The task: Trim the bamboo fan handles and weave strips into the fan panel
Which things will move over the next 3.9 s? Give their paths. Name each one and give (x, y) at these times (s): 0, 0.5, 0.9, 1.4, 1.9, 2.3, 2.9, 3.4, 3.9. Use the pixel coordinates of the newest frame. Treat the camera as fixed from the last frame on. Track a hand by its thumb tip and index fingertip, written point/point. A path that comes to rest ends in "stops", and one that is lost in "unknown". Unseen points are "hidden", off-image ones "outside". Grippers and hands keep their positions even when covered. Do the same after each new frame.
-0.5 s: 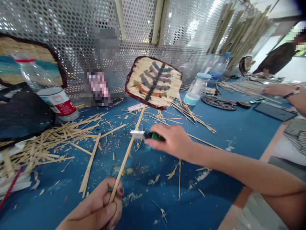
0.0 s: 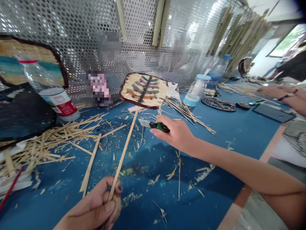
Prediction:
woven bamboo fan with fishbone pattern: (144, 91) (140, 78) (102, 83) (104, 89) (100, 97) (98, 79) (102, 71) (107, 71) (106, 78)
green and black utility knife: (159, 127) (151, 148) (137, 163) (128, 129) (127, 138) (121, 163) (124, 150) (125, 147) (126, 138)
left hand: (117, 198)/(121, 196) (113, 194)/(111, 194) (113, 198)/(110, 201) (108, 206)/(101, 199) (106, 202)/(99, 196) (105, 203)/(97, 200) (104, 211)/(98, 207) (100, 215)/(96, 212) (101, 211)/(97, 209)
right hand: (150, 139)/(155, 133) (145, 159)/(151, 145) (129, 180)/(135, 159) (119, 145)/(127, 137) (117, 156)/(127, 144) (115, 173)/(125, 153) (119, 158)/(130, 142) (120, 154)/(131, 140) (118, 148)/(130, 135)

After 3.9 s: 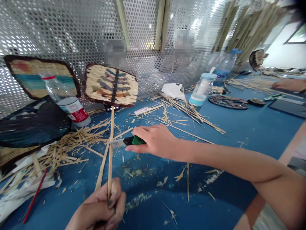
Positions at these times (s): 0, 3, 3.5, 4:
woven bamboo fan with fishbone pattern: (113, 86) (118, 89) (119, 86) (121, 83)
green and black utility knife: (134, 141) (137, 135) (138, 136) (135, 151)
right hand: (127, 151)/(137, 138) (129, 147)/(138, 135) (133, 146)/(140, 134) (120, 173)/(126, 163)

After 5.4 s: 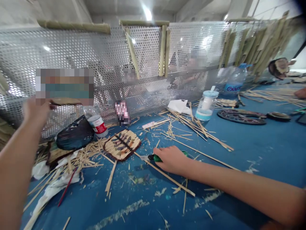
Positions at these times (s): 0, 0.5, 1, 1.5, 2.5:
green and black utility knife: (155, 158) (155, 157) (163, 146) (162, 150) (163, 150)
right hand: (158, 162)/(156, 156) (157, 160)/(157, 154) (158, 148)/(156, 146) (160, 152)/(158, 148) (160, 151)/(159, 149)

